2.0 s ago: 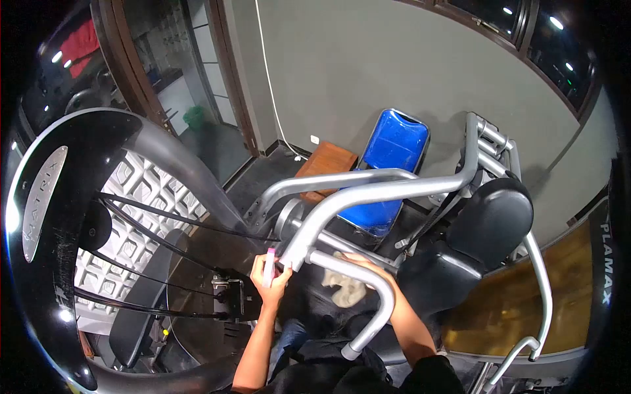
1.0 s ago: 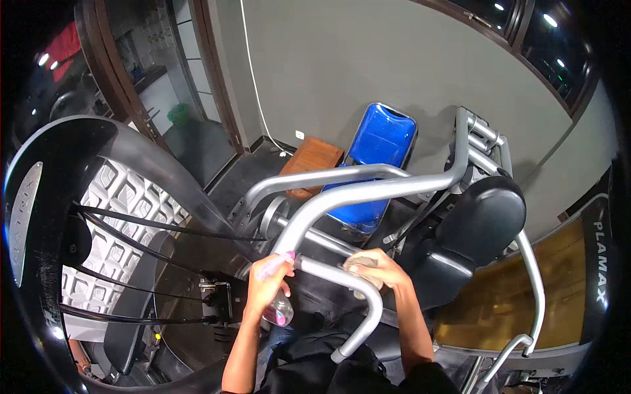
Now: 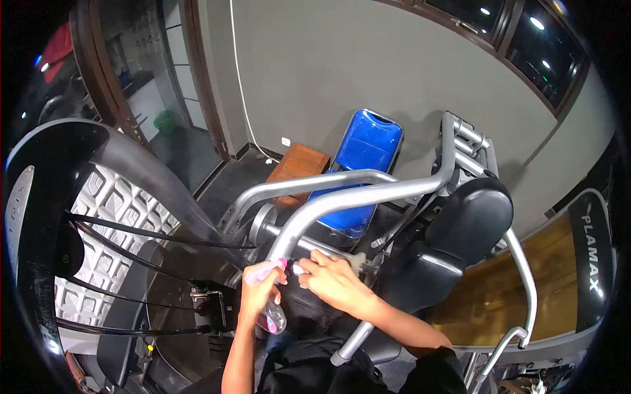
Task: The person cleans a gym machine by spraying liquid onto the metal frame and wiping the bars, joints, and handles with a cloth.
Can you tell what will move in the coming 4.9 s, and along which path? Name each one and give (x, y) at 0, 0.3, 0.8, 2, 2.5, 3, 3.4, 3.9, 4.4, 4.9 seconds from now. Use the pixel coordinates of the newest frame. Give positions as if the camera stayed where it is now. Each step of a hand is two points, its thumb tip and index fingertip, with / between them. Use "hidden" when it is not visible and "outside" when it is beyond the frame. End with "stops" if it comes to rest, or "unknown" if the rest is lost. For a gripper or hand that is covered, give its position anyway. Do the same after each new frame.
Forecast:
clear spray bottle with pink nozzle: (270, 297) (271, 298) (294, 302) (303, 299) stops
beige cleaning cloth: (353, 264) (362, 270) (364, 281) (381, 286) (361, 277) (384, 317) (369, 280) (375, 335) (381, 315) (369, 307)
left hand: (279, 268)/(285, 271) (281, 271)/(288, 273) (311, 270)/(316, 264) (320, 273)/(328, 271) stops
right hand: (312, 286)/(311, 280) (332, 294)/(332, 290) (350, 286)/(349, 276) (349, 304)/(348, 295) (343, 288)/(342, 280) (376, 305)/(384, 296) (357, 271)/(357, 266) (368, 334)/(382, 320) (372, 313)/(380, 304) (359, 317)/(360, 313)

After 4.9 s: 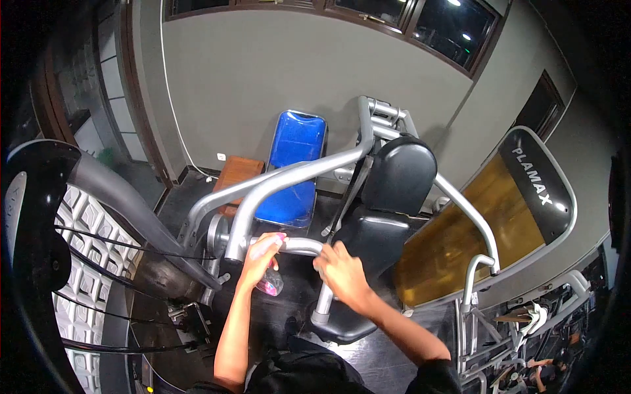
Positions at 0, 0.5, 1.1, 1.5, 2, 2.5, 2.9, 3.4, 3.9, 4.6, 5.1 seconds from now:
clear spray bottle with pink nozzle: (267, 266) (270, 268) (273, 266) (281, 288) (302, 321) (300, 323) (302, 323) (297, 349) (298, 361) (302, 363) (299, 370)
beige cleaning cloth: (326, 258) (334, 281) (327, 307) (344, 277) (334, 302) (330, 318) (348, 285) (329, 304) (317, 314) (337, 328) (320, 335)
left hand: (279, 240)/(285, 235) (280, 241)/(286, 236) (281, 239)/(286, 234) (293, 273)/(293, 268) (318, 314)/(309, 307) (312, 312)/(305, 309) (310, 311)/(306, 309) (299, 333)/(297, 331) (298, 346)/(298, 343) (300, 346)/(300, 343) (294, 354)/(295, 352)
right hand: (321, 269)/(321, 265) (317, 296)/(320, 294) (323, 306)/(322, 300) (335, 271)/(337, 265) (332, 288)/(332, 283) (327, 297)/(324, 296) (340, 290)/(341, 279) (324, 307)/(317, 303) (314, 316)/(308, 310) (328, 325)/(325, 319) (321, 310)/(309, 311)

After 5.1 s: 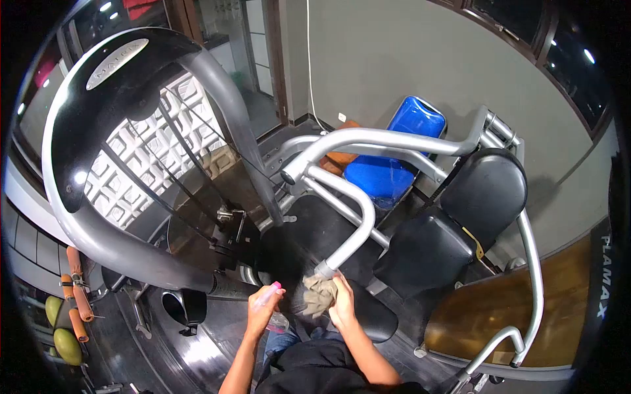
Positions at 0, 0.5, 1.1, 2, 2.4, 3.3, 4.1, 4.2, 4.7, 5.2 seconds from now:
clear spray bottle with pink nozzle: (272, 305) (266, 311) (267, 304) (269, 299) (303, 325) (440, 328) (464, 227) (466, 223) (511, 197) (548, 158)
beige cleaning cloth: (318, 295) (312, 283) (316, 296) (350, 339) (383, 336) (467, 328) (489, 301) (497, 296) (546, 228) (530, 211)
left hand: (280, 288)/(283, 289) (270, 293)/(274, 294) (276, 286)/(279, 287) (287, 290)/(290, 290) (327, 321)/(327, 320) (460, 314)/(457, 314) (489, 219)/(482, 225) (491, 214)/(483, 220) (530, 195)/(522, 199) (560, 159)/(544, 168)
right hand: (336, 272)/(327, 267) (329, 264)/(314, 264) (327, 279)/(314, 274) (379, 339)/(369, 324) (412, 339)/(405, 321) (484, 326)/(482, 312) (505, 304)/(504, 291) (512, 299)/(510, 287) (550, 222)/(550, 215) (530, 212)/(530, 203)

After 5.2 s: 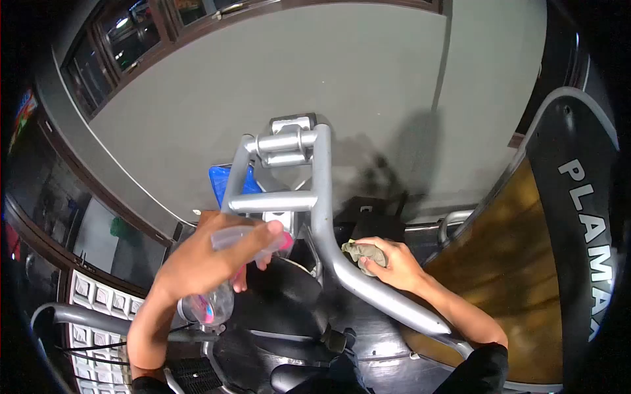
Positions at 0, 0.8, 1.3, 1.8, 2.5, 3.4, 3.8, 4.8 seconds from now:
clear spray bottle with pink nozzle: (219, 278) (247, 202) (221, 274) (220, 290) (217, 290) (225, 300) (254, 304) (253, 298)
beige cleaning cloth: (364, 255) (372, 257) (343, 239) (324, 245) (326, 192) (362, 264) (351, 246) (368, 284)
left hand: (279, 217)/(269, 254) (337, 226)/(312, 220) (313, 225)/(281, 243) (232, 234)/(252, 259) (212, 219)/(239, 252) (219, 230)/(245, 255) (274, 247)/(286, 265) (259, 238)/(280, 257)
right hand: (363, 260)/(358, 241) (368, 257)/(367, 242) (344, 244)/(334, 224) (330, 249)/(315, 240) (305, 221)/(299, 217) (360, 268)/(349, 256) (345, 243)/(346, 233) (367, 291)/(353, 279)

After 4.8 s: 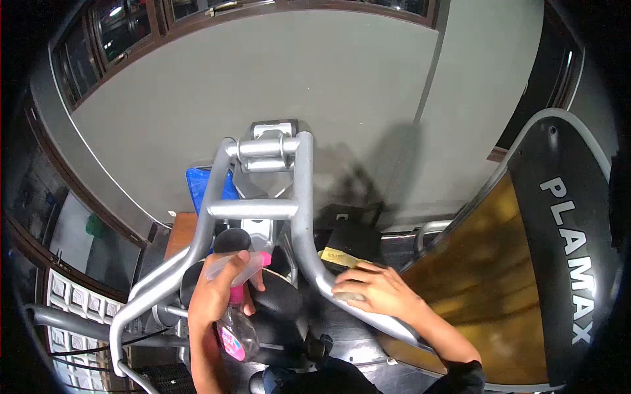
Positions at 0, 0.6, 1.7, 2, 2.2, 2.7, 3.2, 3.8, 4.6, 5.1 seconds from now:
clear spray bottle with pink nozzle: (237, 310) (243, 312) (290, 344) (307, 349) (313, 347) (315, 347) (317, 346) (315, 348) (311, 351) (319, 351)
beige cleaning cloth: (349, 295) (369, 279) (353, 285) (360, 321) (337, 277) (382, 289) (407, 304) (400, 324) (388, 314) (418, 330)
left hand: (242, 250)/(263, 268) (261, 261)/(269, 273) (315, 329)/(311, 329) (332, 340)/(331, 337) (337, 340)/(338, 336) (330, 349)/(339, 341) (332, 348)/(339, 341) (328, 350)/(338, 343) (315, 356)/(333, 349) (323, 348)/(336, 338)
right hand: (348, 301)/(335, 290) (339, 309)/(332, 305) (338, 319)/(336, 311) (359, 323)/(351, 314) (334, 283)/(332, 270) (366, 290)/(364, 277) (388, 304)/(386, 296) (391, 331)/(388, 312) (356, 326)/(351, 312) (389, 344)/(382, 331)

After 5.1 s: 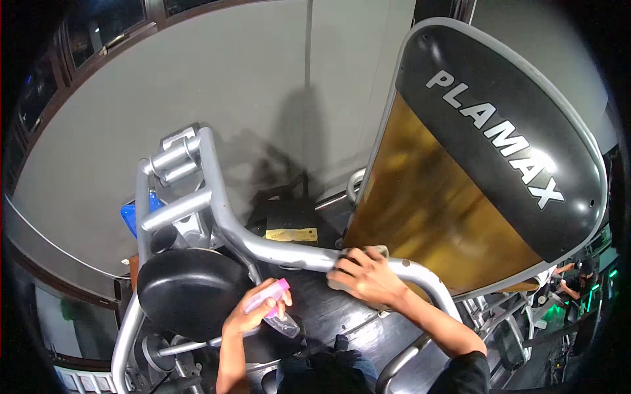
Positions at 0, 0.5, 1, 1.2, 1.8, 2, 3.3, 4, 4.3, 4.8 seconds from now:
clear spray bottle with pink nozzle: (273, 309) (278, 313) (275, 319) (279, 318) (283, 315) (285, 315) (335, 338) (343, 386) outside (383, 382)
beige cleaning cloth: (365, 259) (367, 264) (348, 243) (369, 244) (371, 243) (352, 244) (373, 257) (377, 286) (437, 319) (454, 291)
left hand: (271, 302)/(286, 293) (274, 302)/(288, 291) (264, 315)/(276, 300) (274, 317)/(278, 301) (284, 302)/(285, 292) (290, 297)/(288, 290) (340, 321)/(337, 323) (354, 376)/(350, 371) outside (393, 370)/(390, 367)
right hand: (346, 284)/(329, 272) (362, 272)/(356, 258) (345, 250)/(340, 242) (357, 248)/(350, 243) (362, 249)/(354, 246) (350, 253)/(342, 243) (354, 277)/(351, 273) (378, 295)/(367, 283) (427, 321)/(424, 309) (449, 295)/(447, 284)

